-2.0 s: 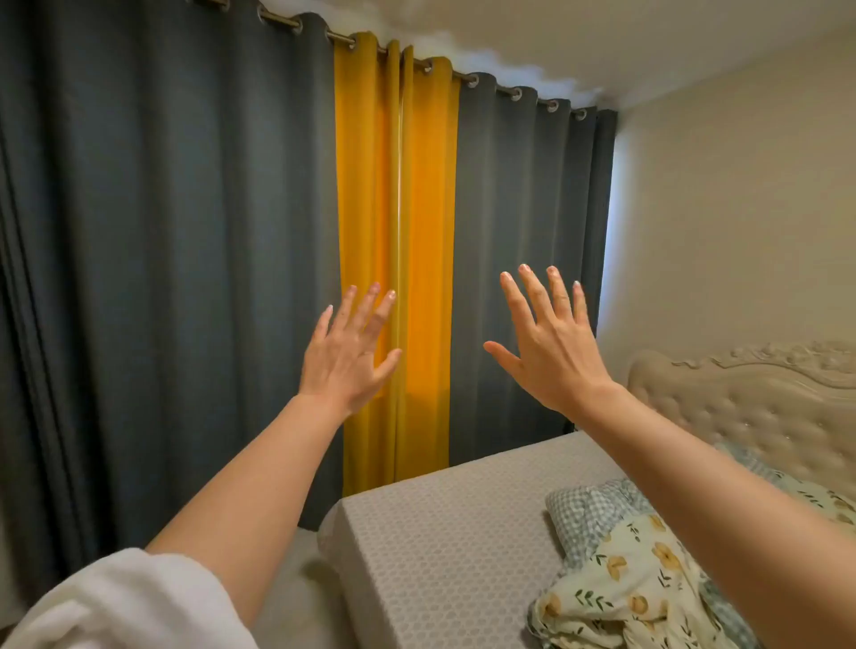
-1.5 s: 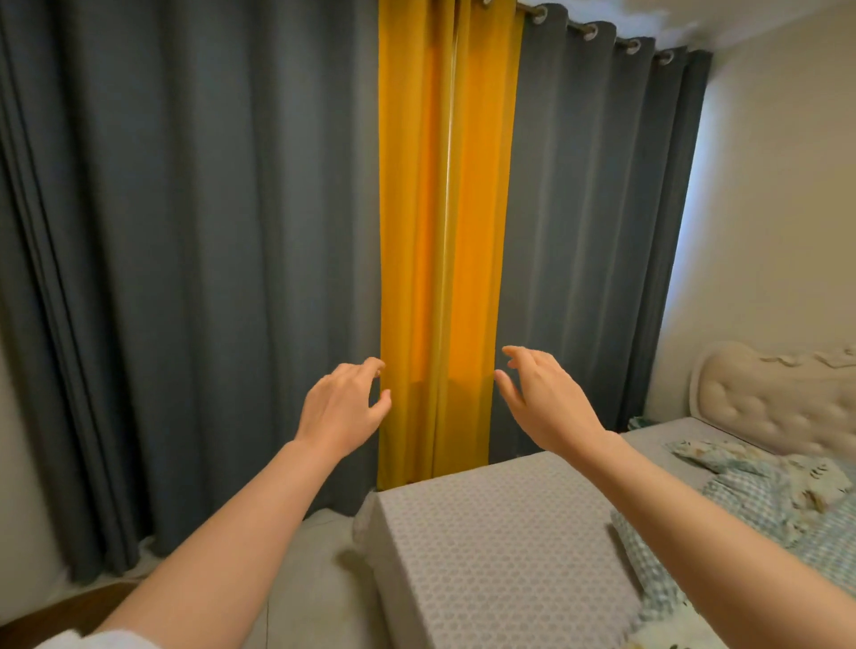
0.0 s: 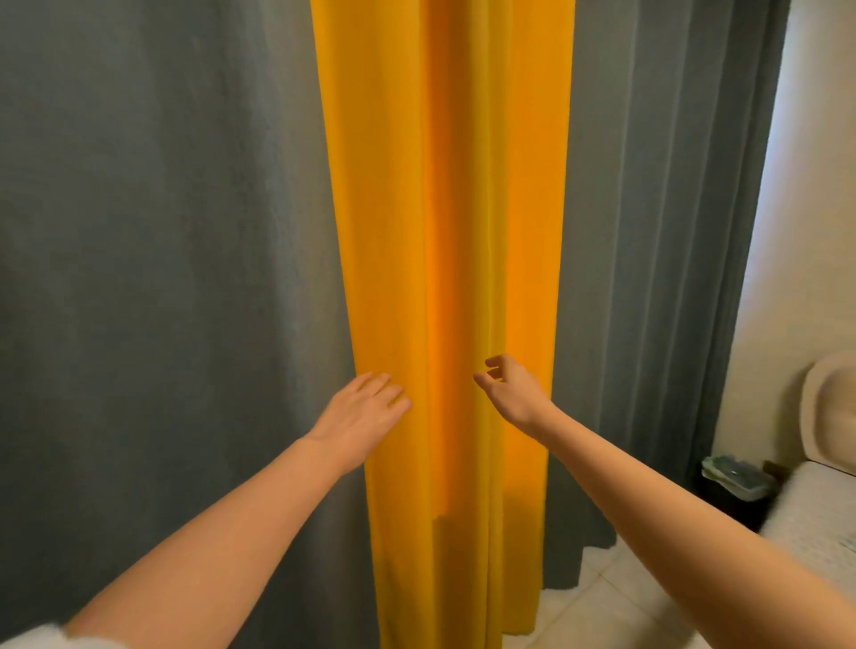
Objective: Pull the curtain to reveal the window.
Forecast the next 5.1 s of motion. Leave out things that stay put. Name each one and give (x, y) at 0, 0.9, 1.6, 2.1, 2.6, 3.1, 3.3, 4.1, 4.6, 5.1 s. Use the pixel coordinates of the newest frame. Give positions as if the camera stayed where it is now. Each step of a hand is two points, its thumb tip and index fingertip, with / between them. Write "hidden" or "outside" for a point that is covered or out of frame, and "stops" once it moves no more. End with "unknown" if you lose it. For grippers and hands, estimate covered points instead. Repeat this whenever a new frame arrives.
grey and yellow curtain panel: (274, 321) (337, 286) (210, 276) outside outside hidden hidden hidden hidden hidden
left hand: (348, 449)/(387, 418) (411, 365)/(439, 356) (294, 370)/(282, 373) (11, 407)/outside outside outside unknown
right hand: (475, 369)/(486, 363) (424, 290)/(424, 300) (290, 237)/(280, 227) outside outside unknown

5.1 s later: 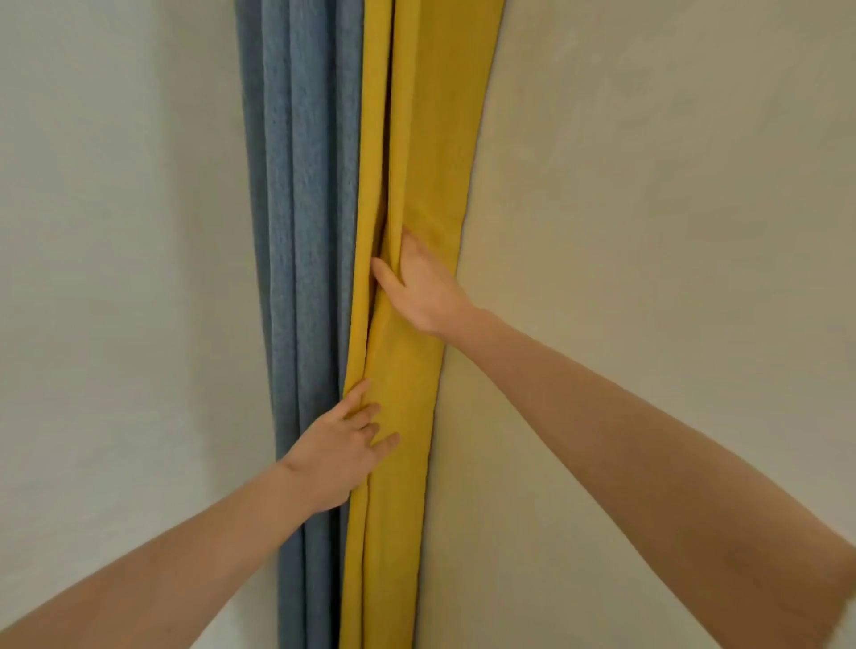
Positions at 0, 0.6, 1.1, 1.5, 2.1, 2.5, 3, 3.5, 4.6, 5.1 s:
grey and yellow curtain panel: (358, 301) (572, 517) hidden hidden hidden hidden hidden hidden hidden hidden
left hand: (357, 456)/(401, 419) outside unknown
right hand: (371, 255)/(396, 229) outside unknown

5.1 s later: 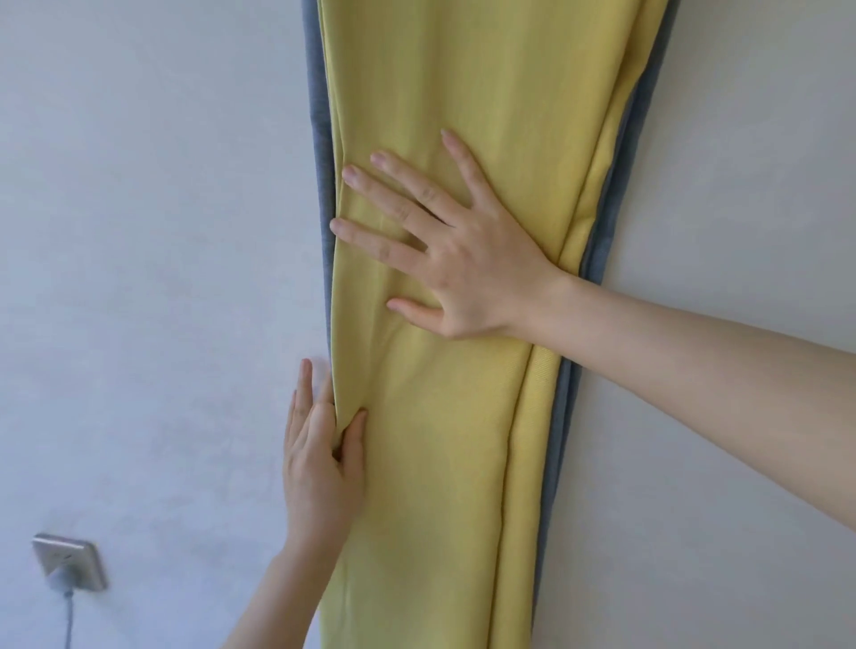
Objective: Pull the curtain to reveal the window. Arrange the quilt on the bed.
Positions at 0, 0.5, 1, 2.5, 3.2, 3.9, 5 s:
grey and yellow curtain panel: (455, 335) (587, 554) hidden hidden hidden hidden hidden
left hand: (355, 416)/(341, 374) (360, 476)/(323, 415) unknown
right hand: (388, 291)/(339, 209) (411, 312)/(353, 270) unknown

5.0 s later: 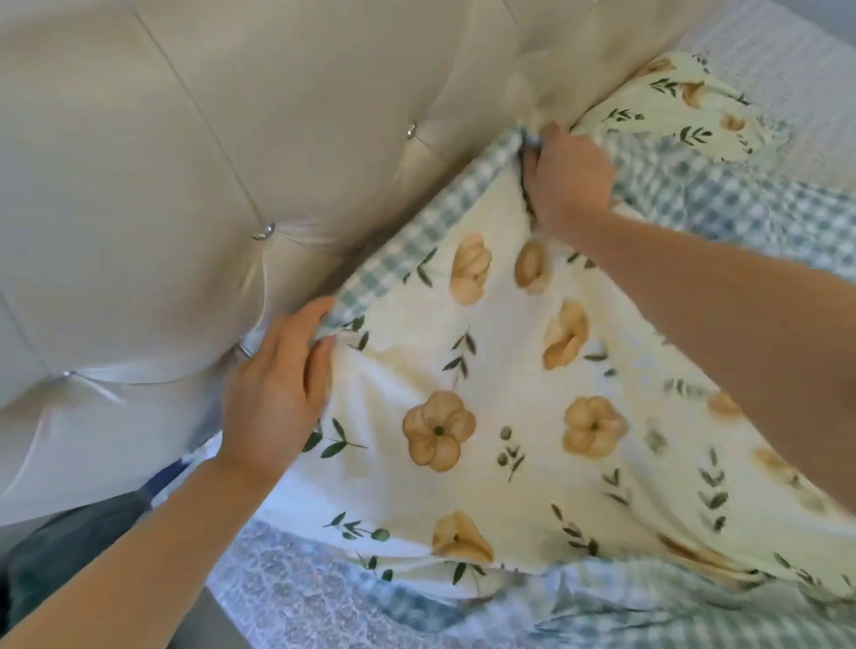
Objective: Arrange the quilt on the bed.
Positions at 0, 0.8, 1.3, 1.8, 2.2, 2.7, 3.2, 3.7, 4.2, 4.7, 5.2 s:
floral and blue gingham quilt: (588, 401) (737, 439) outside outside outside outside outside outside outside outside outside
left hand: (323, 334)/(322, 300) (365, 506)/(415, 456) (435, 593)/(463, 498) (385, 512)/(447, 467) outside/(454, 586) outside outside outside outside outside outside
right hand: (539, 136)/(552, 143) (600, 499)/(608, 500) outside/(684, 611) outside outside outside outside outside outside outside outside

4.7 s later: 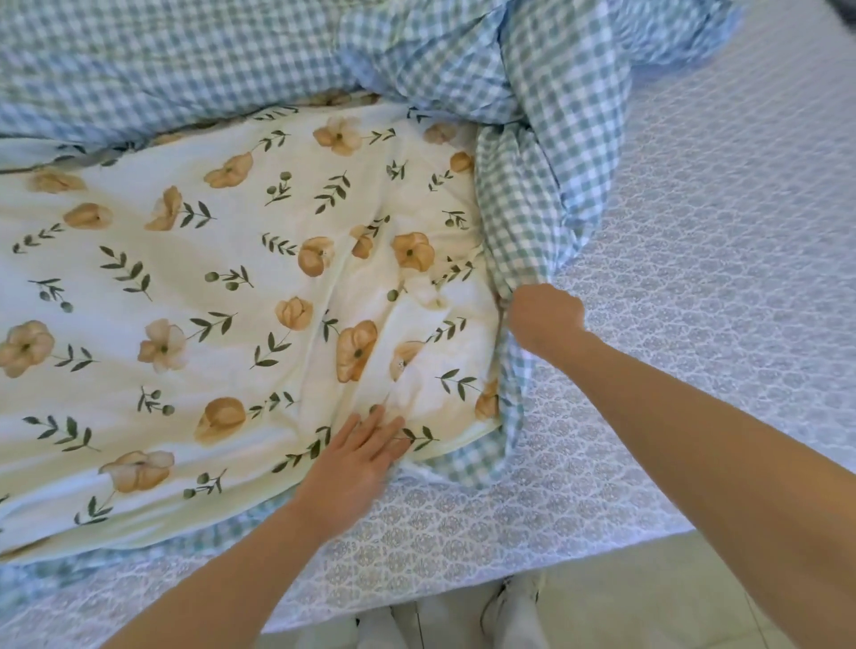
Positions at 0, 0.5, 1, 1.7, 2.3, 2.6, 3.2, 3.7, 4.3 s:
floral and blue gingham quilt: (281, 234) (377, 227) (408, 215) (491, 174) (621, 171) (649, 186) (687, 207) (762, 209) (805, 212)
left hand: (387, 481)/(401, 440) (491, 480)/(474, 471) (594, 368)/(574, 320) (662, 351)/(647, 317) (705, 374)/(699, 327) (763, 382)/(746, 345) (801, 460)/(832, 459) (844, 496)/outside outside
right hand: (530, 305)/(528, 311) (647, 388)/(653, 404) (583, 251)/(593, 241) (707, 225)/(769, 184) outside outside outside outside outside

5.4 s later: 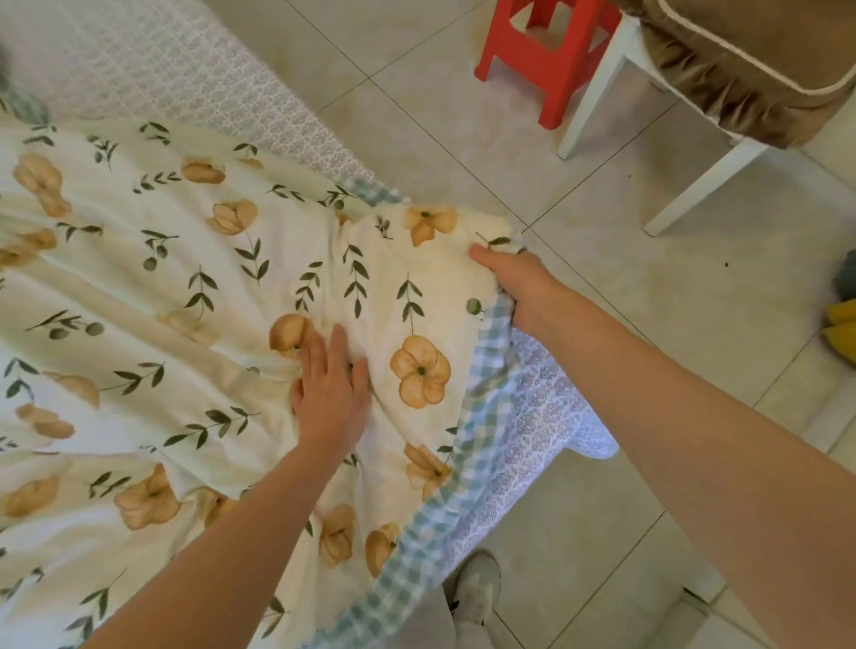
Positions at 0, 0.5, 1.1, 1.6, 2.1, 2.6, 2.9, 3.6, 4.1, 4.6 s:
floral and blue gingham quilt: (227, 361) (296, 306) (275, 313) (267, 290) (295, 278) (268, 293) (312, 275) (251, 279) (206, 277) (204, 175)
left hand: (355, 360)/(334, 327) (419, 325)/(387, 303) (424, 312)/(411, 329) (399, 295)/(389, 306) (439, 294)/(402, 289) (417, 287)/(384, 282) (420, 263)/(384, 264) (325, 218)/(283, 216) (307, 231)/(269, 236) (286, 176)/(240, 164)
right hand: (462, 247)/(469, 253) (596, 352)/(603, 365) (489, 215)/(485, 210) (442, 235)/(449, 243) (569, 253)/(580, 261) (493, 226)/(488, 271) (545, 242)/(550, 275) (387, 141)/(388, 140) (287, 145)/(301, 144) (272, 40)/(278, 54)

